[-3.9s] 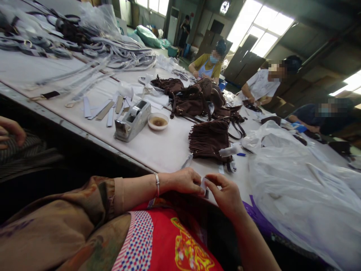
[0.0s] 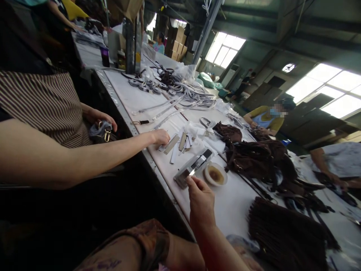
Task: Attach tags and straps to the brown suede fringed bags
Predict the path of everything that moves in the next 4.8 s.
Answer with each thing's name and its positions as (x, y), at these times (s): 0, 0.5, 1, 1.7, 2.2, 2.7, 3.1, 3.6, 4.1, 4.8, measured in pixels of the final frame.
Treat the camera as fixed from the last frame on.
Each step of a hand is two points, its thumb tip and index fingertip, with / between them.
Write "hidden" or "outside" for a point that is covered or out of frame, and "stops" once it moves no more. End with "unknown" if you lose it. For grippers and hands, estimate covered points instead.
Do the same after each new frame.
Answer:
piece of clear tape: (191, 174) (181, 182) outside hidden hidden hidden hidden hidden hidden hidden
right hand: (188, 176)/(187, 177) (180, 182)/(180, 186) outside outside unknown

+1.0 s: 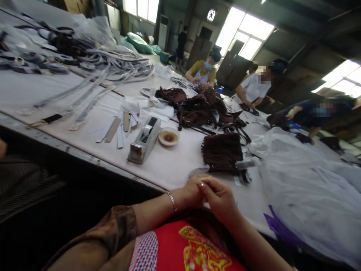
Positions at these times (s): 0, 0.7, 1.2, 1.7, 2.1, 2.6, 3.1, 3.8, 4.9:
small white paper strip: hidden (222, 191) (222, 191) (221, 191) (222, 193) (232, 173) (237, 181) (247, 187) hidden
right hand: (198, 184)/(197, 192) (224, 194)/(227, 204) unknown

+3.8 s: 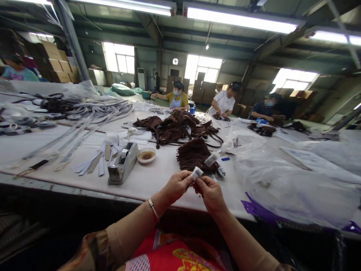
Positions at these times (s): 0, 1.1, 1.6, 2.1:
brown suede fringed bag: (195, 157) hidden hidden (247, 99)
small white paper strip: (197, 173) hidden hidden (244, 84)

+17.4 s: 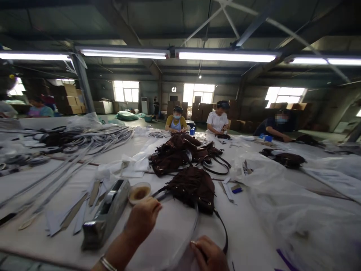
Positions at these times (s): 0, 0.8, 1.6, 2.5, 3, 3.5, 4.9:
left hand: (161, 208)/(158, 212) (185, 256)/(187, 268) (187, 269)/outside outside (194, 264)/outside (192, 256)/outside (210, 270)/outside
right hand: (194, 249)/(194, 256) (200, 261)/(197, 265) (196, 259)/(195, 266) (203, 269)/outside (204, 270)/outside (207, 268)/outside (213, 265)/(211, 269)

